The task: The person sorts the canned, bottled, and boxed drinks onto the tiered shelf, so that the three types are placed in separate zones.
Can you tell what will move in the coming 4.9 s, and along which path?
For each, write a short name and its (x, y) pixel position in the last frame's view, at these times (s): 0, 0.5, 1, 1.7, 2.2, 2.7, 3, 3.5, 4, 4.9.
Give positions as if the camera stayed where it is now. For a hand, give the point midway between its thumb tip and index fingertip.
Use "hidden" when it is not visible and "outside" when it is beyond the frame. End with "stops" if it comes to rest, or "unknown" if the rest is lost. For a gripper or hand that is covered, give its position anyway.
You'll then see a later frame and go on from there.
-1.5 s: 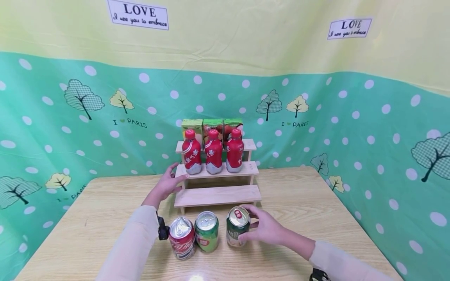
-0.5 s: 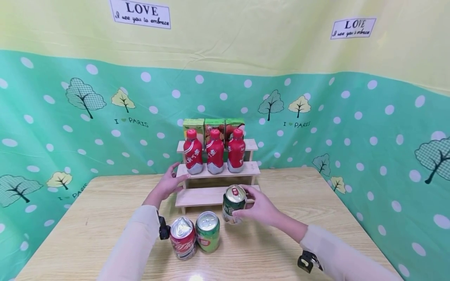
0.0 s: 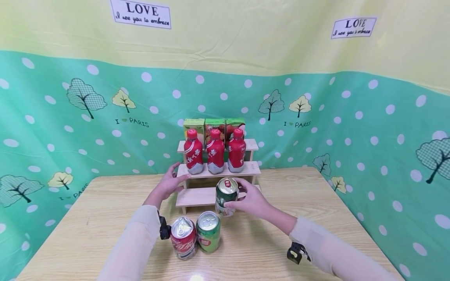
dark green and white can: (226, 197) (218, 194) (211, 192) (202, 187) (197, 187) stops
right hand: (225, 192) (215, 189) (208, 187) (199, 180) (194, 181) (194, 177) (194, 177) (198, 177) (204, 186) (208, 219)

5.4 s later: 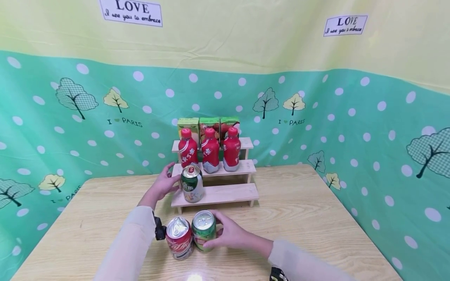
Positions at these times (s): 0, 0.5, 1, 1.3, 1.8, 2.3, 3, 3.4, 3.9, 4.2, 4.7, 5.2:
light green soda can: (204, 230) (204, 230) (206, 231) (207, 229) (213, 218) (216, 208) (219, 196) (219, 192) (218, 188) (217, 185) stops
right hand: (200, 230) (198, 231) (199, 231) (201, 228) (207, 215) (210, 205) (213, 192) (215, 187) (212, 183) (212, 180) stops

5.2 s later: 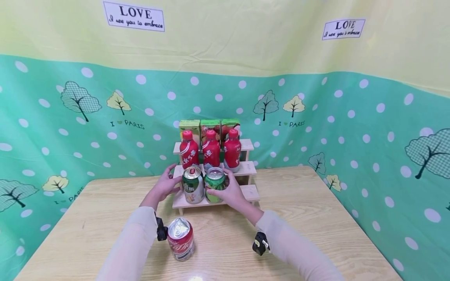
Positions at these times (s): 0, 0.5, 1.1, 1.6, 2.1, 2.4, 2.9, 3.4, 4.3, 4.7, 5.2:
red cola can: (181, 239) (181, 239) (181, 239) (181, 239) (181, 239) (181, 239) (181, 239) (181, 239) (182, 239) (187, 237) (200, 224)
right hand: (212, 179) (212, 178) (212, 178) (218, 183) (217, 193) (210, 202) (192, 227) (180, 237) (173, 236) (178, 235) (193, 220)

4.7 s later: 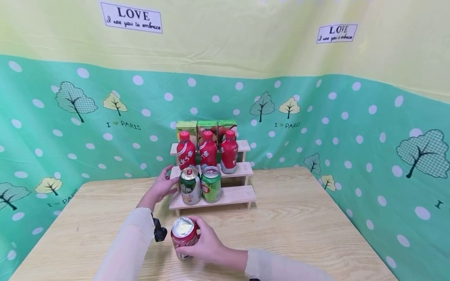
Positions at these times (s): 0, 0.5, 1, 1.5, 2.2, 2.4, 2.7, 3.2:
red cola can: (184, 238) (198, 225) (215, 214) (229, 205) (238, 191) (237, 188) (235, 185) (234, 184)
right hand: (176, 235) (191, 220) (208, 210) (225, 199) (235, 184) (235, 181) (232, 179) (231, 177)

